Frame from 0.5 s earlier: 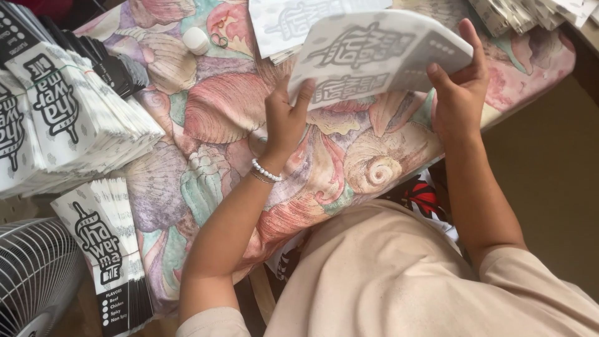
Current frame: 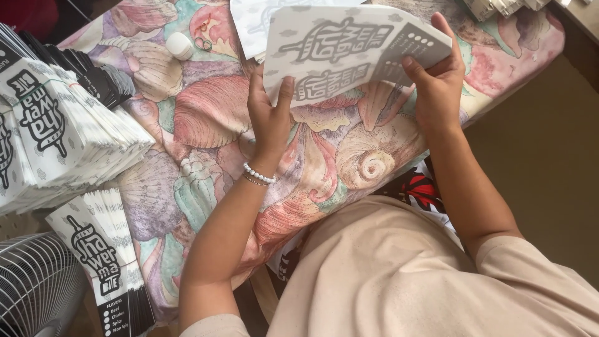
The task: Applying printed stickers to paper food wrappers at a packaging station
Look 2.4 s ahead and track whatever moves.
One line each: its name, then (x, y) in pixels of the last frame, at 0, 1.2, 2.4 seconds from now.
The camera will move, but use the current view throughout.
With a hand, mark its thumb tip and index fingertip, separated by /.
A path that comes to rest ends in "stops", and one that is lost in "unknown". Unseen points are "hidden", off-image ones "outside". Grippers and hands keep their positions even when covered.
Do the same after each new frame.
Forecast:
stack of white printed paper wrappers: (354, 53) (351, 126) (339, 135)
left hand: (289, 80)/(282, 65) (264, 125)/(256, 104) (260, 105)/(269, 101)
right hand: (403, 60)/(435, 18) (336, 60)/(337, 64) (327, 86)/(299, 93)

